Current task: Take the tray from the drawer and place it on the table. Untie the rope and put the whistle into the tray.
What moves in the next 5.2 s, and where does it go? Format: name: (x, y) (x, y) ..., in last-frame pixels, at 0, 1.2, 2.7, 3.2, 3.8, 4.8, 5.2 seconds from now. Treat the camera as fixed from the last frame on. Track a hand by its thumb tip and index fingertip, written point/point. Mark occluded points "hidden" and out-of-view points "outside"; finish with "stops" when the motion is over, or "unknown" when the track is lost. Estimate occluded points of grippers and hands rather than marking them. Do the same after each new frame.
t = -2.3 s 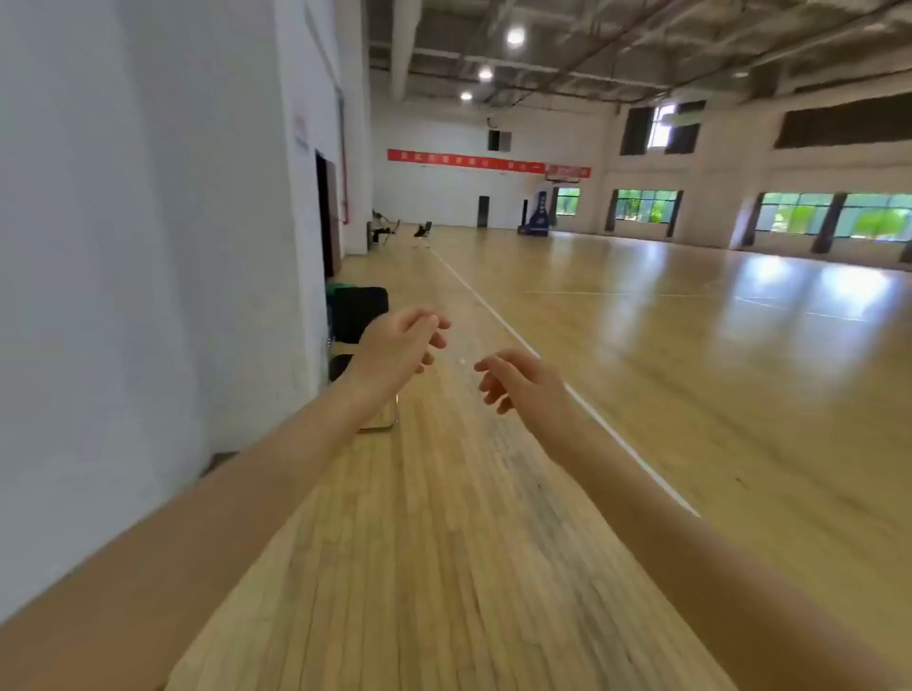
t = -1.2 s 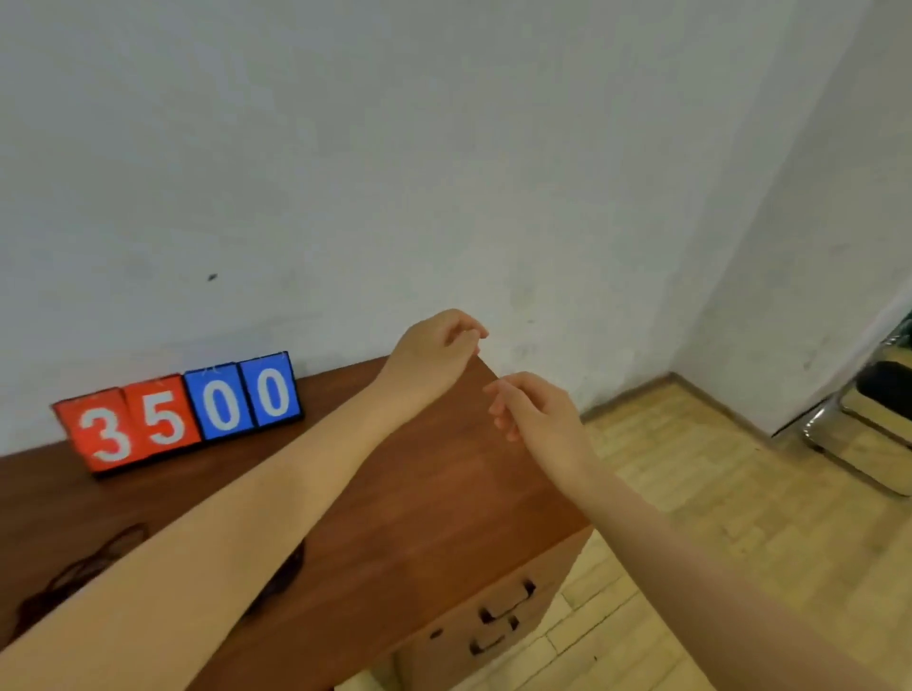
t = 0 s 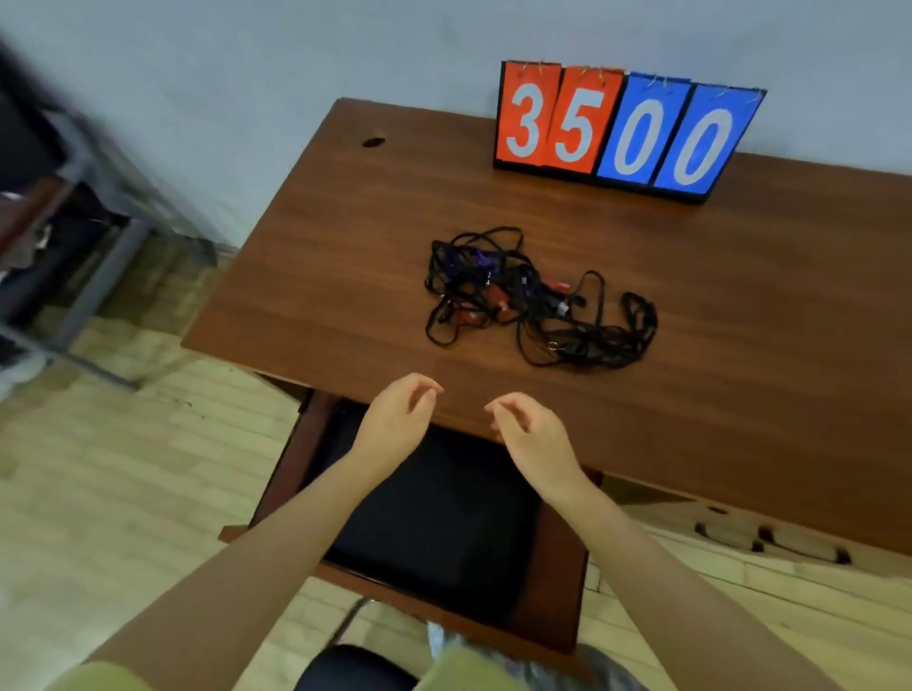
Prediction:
black plastic tray: (428, 510) (428, 510) (404, 462) (314, 332) (318, 287) (337, 300) (337, 300)
left hand: (430, 388)/(443, 390) (353, 442)/(362, 432) (287, 435)/(308, 420) (230, 360)/(239, 349) (236, 306)/(248, 303) (271, 327)/(259, 302) (415, 353)/(425, 337)
right hand: (498, 408)/(482, 410) (482, 490)/(477, 484) (465, 501)/(486, 470) (379, 336)/(392, 316) (386, 314)/(390, 291) (385, 341)/(401, 337) (486, 356)/(473, 358)

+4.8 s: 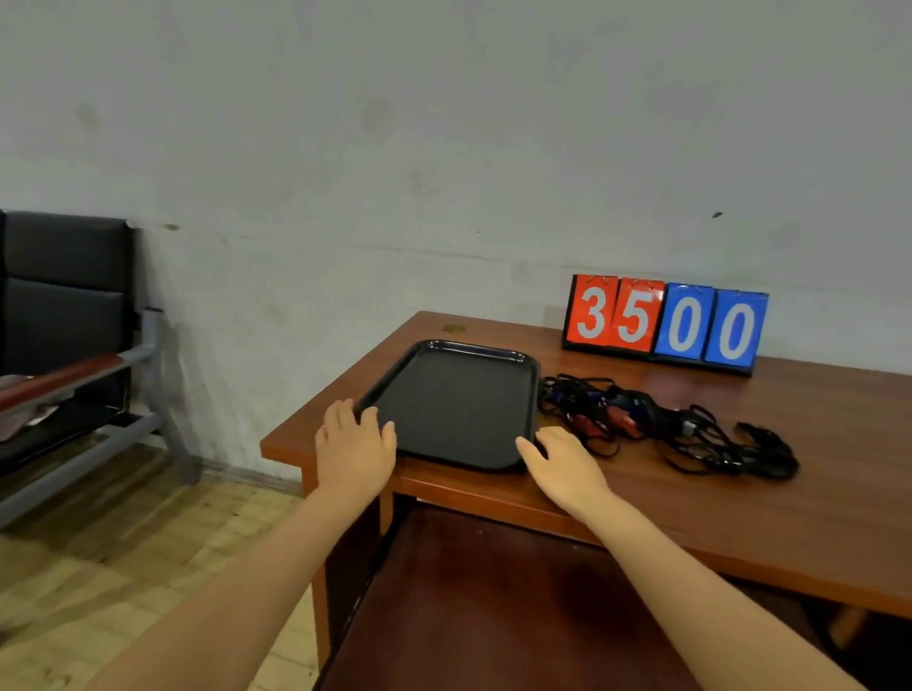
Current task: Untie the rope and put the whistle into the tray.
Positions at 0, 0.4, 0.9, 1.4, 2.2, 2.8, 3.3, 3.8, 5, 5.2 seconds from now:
red whistle with black lanyard: (621, 420) (621, 420) (623, 416) (624, 412) (640, 256) (611, 288) (659, 365) hidden hidden hidden
blue whistle with black lanyard: hidden hidden hidden hidden hidden (771, 394) (771, 394) (771, 394) (840, 376) (810, 392)
tangled bunch of whistles and black cords: (663, 427) (663, 427) (663, 427) (688, 418) (783, 397) stops
left hand: (389, 420)/(373, 402) (572, 434)/(574, 425) (653, 405)/(643, 397) (626, 415)/(618, 393) (628, 248)/(630, 258) (583, 282)/(589, 286) (648, 353)/(654, 360) (662, 342)/(666, 339) (622, 330)/(635, 337) (662, 340)/(656, 327)
right hand: (520, 438)/(526, 448) (649, 442)/(632, 447) (697, 419)/(696, 404) (704, 410)/(700, 403) (671, 340)/(673, 367) (814, 200)/(798, 203) (730, 341)/(713, 345) (720, 358)/(712, 371) (796, 325)/(775, 329) (736, 346)/(720, 361)

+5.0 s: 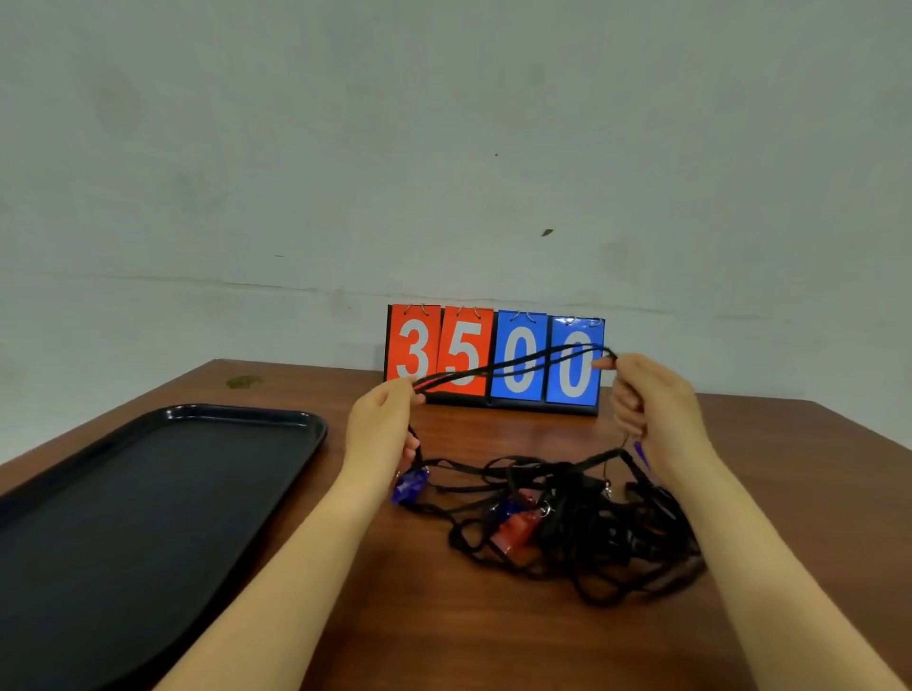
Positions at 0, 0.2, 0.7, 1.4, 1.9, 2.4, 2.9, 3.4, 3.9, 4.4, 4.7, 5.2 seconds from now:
red whistle with black lanyard: hidden hidden hidden (420, 467) (434, 472) (432, 472) (446, 509) (433, 476) (427, 471) (418, 475) (413, 465) (402, 437)
blue whistle with black lanyard: (643, 454) (597, 493) (567, 457) (530, 413) (520, 408) (523, 401) (521, 396) (513, 438) (506, 479) stops
left hand: (405, 379)/(424, 387) (453, 392)/(453, 371) (422, 379)/(437, 409) (444, 387)/(449, 398) (464, 406)/(468, 405) (455, 392)/(461, 406) (504, 425)/(514, 455) (460, 400)/(470, 423) (443, 394)/(457, 414) (428, 400)/(445, 416) (423, 391)/(429, 401) (410, 388)/(417, 381)
right hand: (614, 360)/(588, 368) (542, 395)/(524, 418) (508, 438)/(508, 468) (513, 407)/(522, 398) (523, 400)/(515, 392) (526, 401)/(515, 388) (533, 393)/(527, 377) (509, 450)/(496, 417) (510, 432)/(497, 437) (558, 396)/(552, 410) (625, 381)/(604, 398) (427, 492)/(436, 516)

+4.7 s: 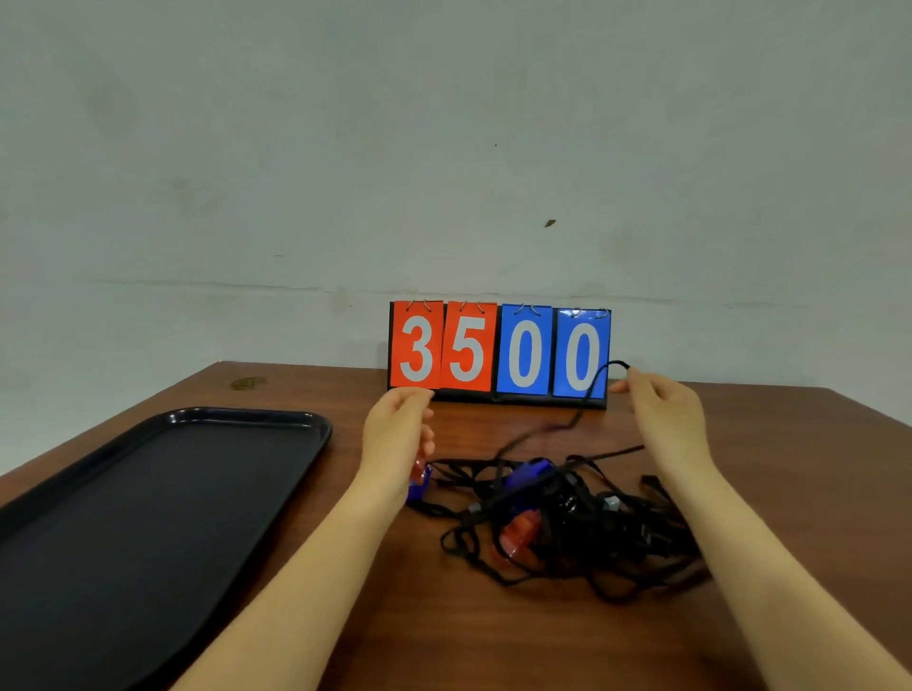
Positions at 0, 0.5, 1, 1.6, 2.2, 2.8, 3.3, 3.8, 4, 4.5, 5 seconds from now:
red whistle with black lanyard: (419, 463) (407, 435) (486, 451) (400, 406) (463, 411) (470, 386) (468, 395) (511, 416) (514, 411) (488, 407) (474, 410)
left hand: (428, 388)/(434, 398) (414, 385)/(421, 377) (498, 413)/(512, 457) (408, 388)/(418, 391) (468, 377)/(473, 370) (458, 373)/(465, 361) (455, 384)/(456, 372) (498, 404)/(510, 389) (501, 400)/(515, 387) (473, 394)/(482, 380) (463, 396)/(475, 386)
right hand: (635, 373)/(613, 390) (435, 491)/(444, 515) (553, 378)/(542, 411) (599, 348)/(586, 368) (501, 443)/(515, 385) (469, 437)/(473, 460) (460, 460)/(469, 487) (550, 371)/(531, 387) (511, 399)/(493, 409) (479, 444)/(464, 440) (469, 444)/(465, 466)

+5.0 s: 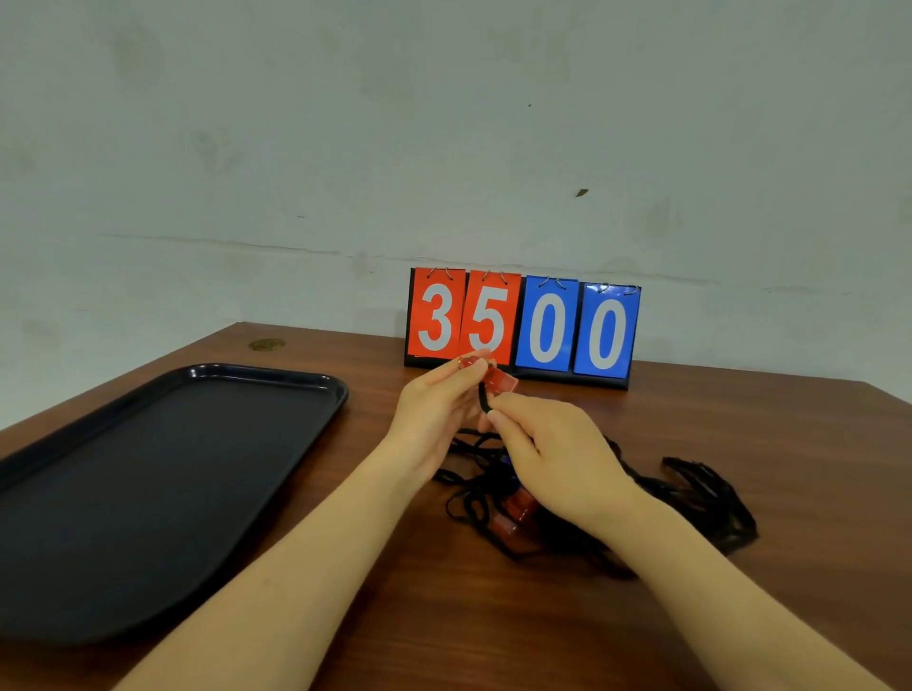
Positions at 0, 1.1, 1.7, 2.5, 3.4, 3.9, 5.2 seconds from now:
red whistle with black lanyard: (494, 378) (517, 381) (518, 385) (521, 372) (514, 386) (543, 400) (522, 391)
left hand: (484, 362)/(496, 354) (499, 366)/(514, 355) (509, 379)/(521, 357) (498, 360)/(516, 346) (498, 371)/(506, 354) (528, 386)/(544, 371) (508, 373)/(521, 356)
right hand: (488, 411)/(483, 433) (505, 411)/(483, 405) (535, 375)/(519, 398) (518, 392)/(505, 411) (535, 373)/(520, 397) (559, 368)/(550, 389) (545, 370)/(540, 393)

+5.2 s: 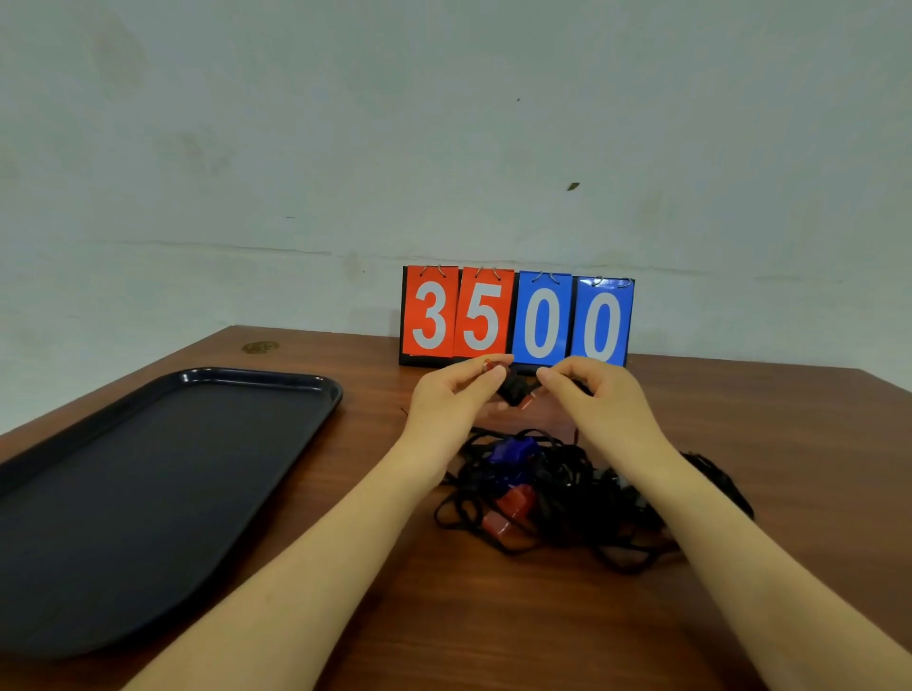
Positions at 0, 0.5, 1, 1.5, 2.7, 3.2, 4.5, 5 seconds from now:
red whistle with black lanyard: (516, 388) (525, 379) (494, 372) (511, 384) (490, 392) (483, 377) (507, 389) (499, 394)
left hand: (501, 369)/(514, 352) (506, 365)/(526, 360) (475, 363)/(487, 352) (492, 370)/(504, 353) (491, 361)/(515, 370) (491, 344)/(520, 364) (506, 361)/(525, 390) (490, 372)/(494, 395)
right hand: (539, 365)/(534, 389) (545, 359)/(534, 387) (508, 401)/(507, 404) (511, 397)/(506, 393) (509, 396)/(501, 404) (523, 369)/(504, 370) (524, 389)/(523, 380) (518, 384)/(510, 387)

